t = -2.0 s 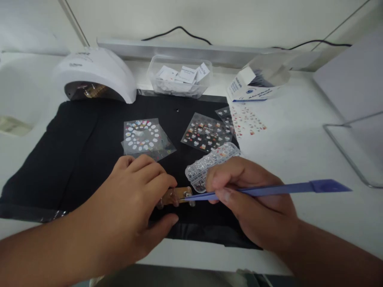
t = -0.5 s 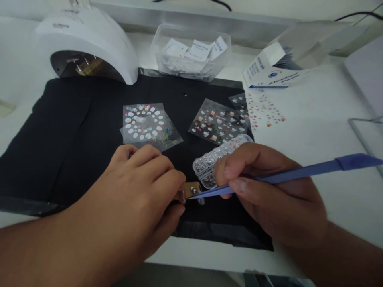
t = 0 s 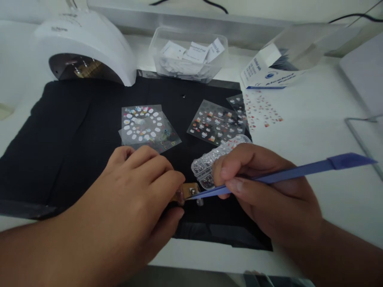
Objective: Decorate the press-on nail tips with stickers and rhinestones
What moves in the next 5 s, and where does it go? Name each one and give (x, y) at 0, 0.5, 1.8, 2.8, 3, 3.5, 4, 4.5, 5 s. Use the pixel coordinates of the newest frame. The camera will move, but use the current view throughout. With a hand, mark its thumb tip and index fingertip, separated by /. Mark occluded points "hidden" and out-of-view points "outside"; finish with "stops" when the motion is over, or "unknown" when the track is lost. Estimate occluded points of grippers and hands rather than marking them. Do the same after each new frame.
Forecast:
blue tweezers: (280, 176) (282, 178) (323, 153) (323, 150) (325, 156) (340, 146) hidden hidden hidden
clear sheet of neon doodle stickers: (153, 134) (153, 134) (153, 134) (158, 132) (157, 131) (161, 132) (167, 115) (178, 134) hidden
wooden holder with press-on nail tips: (182, 193) (175, 193) (180, 197) (178, 206) stops
left hand: (177, 195)/(177, 201) (173, 202)/(180, 216) (178, 194)/(196, 205) (149, 129)/(147, 111) (152, 133)/(149, 111) (159, 133)/(159, 116) (165, 101)/(159, 72) unknown
right hand: (221, 175)/(226, 179) (223, 180)/(226, 185) (252, 150)/(268, 149) (264, 145)/(269, 152) (275, 145)/(274, 156) (288, 135)/(282, 149) unknown

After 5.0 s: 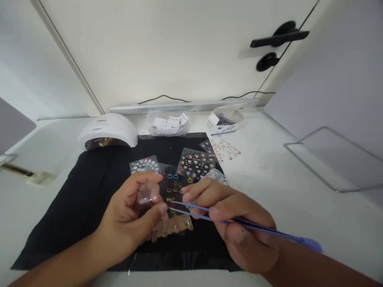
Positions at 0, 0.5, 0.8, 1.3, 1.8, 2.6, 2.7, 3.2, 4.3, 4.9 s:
blue tweezers: (242, 223) (244, 211) (239, 216) (233, 224) (231, 230) (225, 222) (225, 221) (221, 221) (216, 217) (215, 217)
clear sheet of neon doodle stickers: (168, 191) (166, 190) (170, 193) (172, 212) (167, 209) (162, 208) (163, 210) (163, 212) (161, 216) (159, 221)
left hand: (166, 203)/(162, 180) (157, 196)/(158, 174) (164, 203)/(162, 176) (166, 210)/(168, 201) (164, 215)/(171, 201) (165, 210)/(174, 202) (166, 209)/(175, 204) (165, 213)/(177, 210) (167, 214)/(175, 210) (163, 209)/(171, 205)
right hand: (232, 231)/(211, 220) (236, 217)/(215, 209) (230, 220)/(210, 211) (225, 240)/(199, 226) (220, 246)/(193, 232) (223, 228)/(200, 222) (220, 225)/(198, 223) (218, 227)/(193, 226) (212, 222)/(189, 218) (212, 220)/(191, 215)

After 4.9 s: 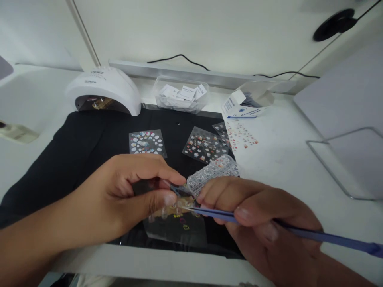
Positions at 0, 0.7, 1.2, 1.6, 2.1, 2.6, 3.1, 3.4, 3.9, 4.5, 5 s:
blue tweezers: (281, 229) (283, 228) (282, 227) (289, 228) (266, 197) (252, 192) (254, 192) (251, 191) (244, 188) stops
clear sheet of neon doodle stickers: (174, 212) (173, 209) (173, 214) (171, 206) (148, 159) (149, 154) stops
wooden holder with press-on nail tips: (169, 208) (169, 208) (169, 208) (169, 208) (169, 208) (171, 206) (181, 205) stops
left hand: (176, 194)/(186, 190) (174, 193)/(187, 190) (175, 192)/(182, 189) (173, 189)/(182, 182) (148, 140)/(148, 122) (174, 213)/(178, 198) (178, 208)/(176, 208) (178, 208)/(176, 208) (176, 209)/(172, 208) (167, 204)/(174, 213) (172, 208)/(177, 215)
right hand: (261, 226)/(238, 219) (260, 225)/(234, 218) (253, 215)/(232, 213) (261, 216)/(244, 215) (232, 189)/(220, 196) (217, 191)/(204, 197) (214, 190)/(200, 197) (210, 189)/(198, 198) (209, 187)/(196, 196) stops

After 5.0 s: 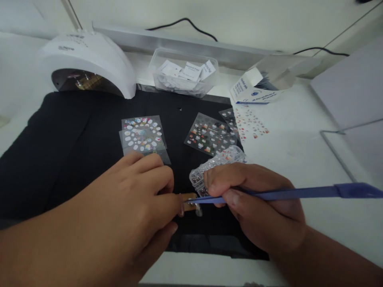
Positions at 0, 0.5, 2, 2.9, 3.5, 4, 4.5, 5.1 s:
blue tweezers: (282, 195) (289, 195) (333, 179) (339, 176) (292, 151) (307, 154) hidden hidden
clear sheet of neon doodle stickers: (144, 143) (144, 143) (144, 143) (144, 143) (149, 147) (149, 141) (164, 163) (187, 183)
sheet of white oval stickers: (142, 134) (142, 134) (142, 134) (142, 134) (147, 136) (151, 140) (150, 133) (150, 133)
wooden holder with press-on nail tips: (184, 203) (183, 205) (187, 207) (187, 208) (175, 217) stops
left hand: (173, 210)/(180, 217) (182, 208)/(182, 209) (184, 209)/(191, 212) (183, 213)/(179, 222) (151, 149)/(143, 123) (154, 154)/(155, 142) (162, 170)/(181, 149) (164, 183)/(189, 153)
right hand: (220, 186)/(208, 200) (221, 187)/(210, 201) (253, 167)/(255, 173) (257, 164)/(257, 172) (283, 136)/(268, 146) (296, 144)/(273, 155) unknown

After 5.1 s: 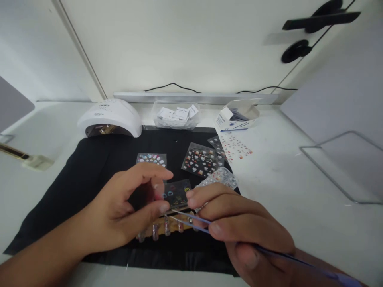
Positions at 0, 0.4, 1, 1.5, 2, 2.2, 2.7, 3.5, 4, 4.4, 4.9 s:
blue tweezers: (260, 249) (261, 249) (260, 239) (258, 230) (250, 234) (249, 233) (245, 235) (245, 236) (247, 237) (248, 238) (244, 235)
clear sheet of neon doodle stickers: (172, 195) (174, 202) (173, 208) (172, 213) (175, 232) (175, 235) (174, 236) (175, 239) stops
left hand: (162, 200)/(172, 178) (164, 201)/(176, 186) (172, 212)/(186, 195) (174, 211)/(186, 200) (178, 227)/(184, 233) (179, 231)/(185, 235) (176, 233)/(187, 235) (173, 237)/(189, 240) (173, 239)/(192, 239) (172, 237)/(190, 239) (179, 242)/(190, 235)
right hand: (242, 256)/(207, 232) (250, 268)/(210, 242) (265, 261)/(224, 238) (254, 237)/(222, 230) (254, 250)/(220, 238) (252, 246)/(218, 240) (245, 246)/(214, 247) (253, 256)/(216, 250) (245, 246)/(215, 255) (246, 250)/(215, 255) (242, 244)/(213, 240)

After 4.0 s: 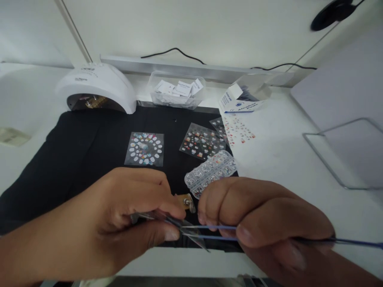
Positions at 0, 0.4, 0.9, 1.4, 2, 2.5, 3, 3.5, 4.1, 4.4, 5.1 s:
blue tweezers: hidden hidden hidden hidden hidden hidden (245, 190) (246, 190) (247, 186) (261, 189) (275, 197)
clear sheet of neon doodle stickers: (174, 224) (173, 224) (172, 223) (170, 232) (161, 216) (142, 149) stops
wooden holder with press-on nail tips: (183, 203) (183, 203) (183, 203) (183, 203) (183, 203) (183, 203) (168, 203) (174, 200) (174, 201) (174, 203) (172, 207)
left hand: (172, 225)/(195, 228) (170, 223)/(192, 227) (179, 229)/(192, 222) (169, 210)/(183, 213) (163, 190)/(165, 202) (139, 130)/(141, 113) (171, 211)/(177, 195) (174, 205)/(175, 205) (175, 209)/(177, 204) (178, 212)/(181, 197) (182, 214)/(186, 193)

